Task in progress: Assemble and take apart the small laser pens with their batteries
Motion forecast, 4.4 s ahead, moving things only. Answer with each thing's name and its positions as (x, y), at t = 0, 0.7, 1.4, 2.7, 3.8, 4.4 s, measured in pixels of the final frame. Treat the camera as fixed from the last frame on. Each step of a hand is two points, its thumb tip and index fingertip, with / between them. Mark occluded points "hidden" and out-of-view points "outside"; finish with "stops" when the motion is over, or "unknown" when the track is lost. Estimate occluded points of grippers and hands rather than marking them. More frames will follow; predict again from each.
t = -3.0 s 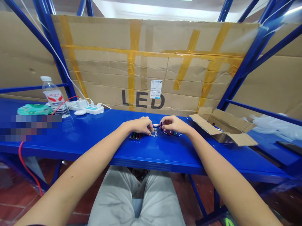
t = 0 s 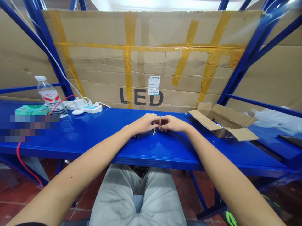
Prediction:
blue laser pen: (160, 126) (159, 126) (160, 126) (158, 123) (159, 119) (159, 120)
left hand: (159, 126)/(160, 126) (153, 134)/(153, 134) (150, 134)/(151, 133) (146, 121)/(146, 123) (154, 119)/(155, 120) (155, 119)/(156, 120)
right hand: (161, 129)/(158, 127) (161, 130)/(159, 127) (161, 130)/(159, 128) (159, 126)/(158, 124) (157, 121)/(157, 118) (157, 122)/(158, 118)

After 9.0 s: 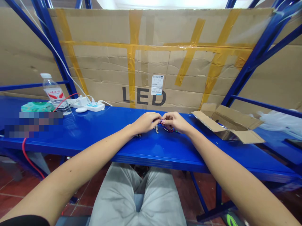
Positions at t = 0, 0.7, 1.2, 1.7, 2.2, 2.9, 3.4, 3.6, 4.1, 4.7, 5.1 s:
blue laser pen: (161, 121) (162, 119) (159, 113) (158, 110) (159, 111) (159, 114) (157, 114) (157, 114) (159, 116) stops
left hand: (160, 120)/(162, 122) (164, 125)/(165, 113) (163, 120)/(159, 108) (162, 117)/(157, 105) (163, 117)/(159, 106) (163, 115)/(157, 118) (160, 114)/(154, 118) (160, 113)/(155, 118) (161, 114)/(161, 115) (159, 116)/(160, 114) (159, 116)/(160, 114)
right hand: (161, 123)/(162, 123) (161, 115)/(163, 114) (164, 113)/(166, 116) (166, 131)/(166, 131) (166, 118)/(166, 116) (160, 118)/(160, 115) (158, 120)/(153, 112) (159, 119)/(153, 115) (163, 113)/(160, 111) (161, 114)/(160, 112) (161, 116)/(160, 113)

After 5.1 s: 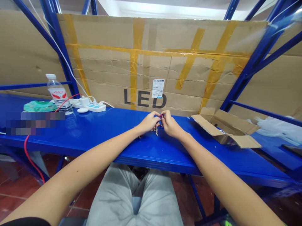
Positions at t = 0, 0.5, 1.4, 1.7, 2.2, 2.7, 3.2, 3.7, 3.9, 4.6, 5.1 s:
left hand: (160, 118)/(161, 117) (160, 117)/(161, 116) (158, 112)/(155, 116) (163, 114)/(161, 119) (161, 111)/(162, 118) (144, 100)/(156, 109) stops
right hand: (161, 118)/(160, 116) (161, 119)/(161, 117) (162, 125)/(159, 121) (158, 124)/(158, 126) (159, 121)/(160, 125) (160, 123)/(162, 127) stops

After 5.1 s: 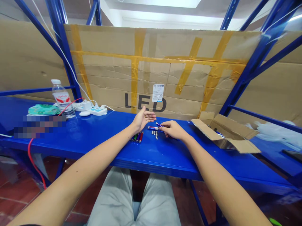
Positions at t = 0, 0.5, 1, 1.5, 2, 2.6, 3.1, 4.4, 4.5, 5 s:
blue laser pen: (159, 125) (160, 124) (160, 124) (161, 124) (162, 124) (165, 120) (166, 120) (165, 120) (165, 120) (160, 120)
left hand: (144, 105)/(155, 114) (143, 105)/(155, 114) (145, 106)/(155, 115) (144, 105)/(154, 114) (145, 104)/(155, 114) (144, 104)/(154, 114) (145, 105)/(154, 114) (145, 106)/(153, 114) (145, 105)/(153, 115) (157, 118)/(158, 116)
right hand: (159, 127)/(160, 131) (160, 126)/(162, 131) (160, 127)/(161, 131) (160, 127)/(162, 131) (162, 125)/(162, 130) (165, 122)/(163, 124) (165, 121)/(163, 123) (165, 121)/(163, 123) (165, 121)/(163, 122) (162, 122)/(159, 124)

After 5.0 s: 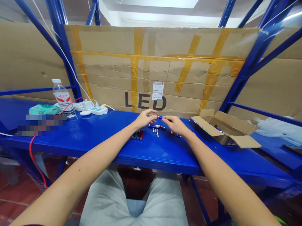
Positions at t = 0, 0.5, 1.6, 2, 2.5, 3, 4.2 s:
blue laser pen: (160, 117) (161, 120) (156, 124) (157, 126) (157, 126) (154, 126) (154, 126)
red laser pen: (142, 135) (142, 135) (142, 135) (142, 135) (142, 135) (142, 135) (155, 136)
left hand: (158, 116)/(158, 114) (158, 120)/(159, 120) (153, 122)/(153, 123) (152, 123)/(154, 124) (152, 127)/(154, 125) (141, 126)/(143, 128) (150, 134)/(151, 132)
right hand: (162, 119)/(159, 122) (163, 124)/(162, 118) (162, 125)/(160, 126) (161, 127)/(160, 126) (160, 128)/(159, 126) (155, 128)/(151, 129) (159, 140)/(155, 140)

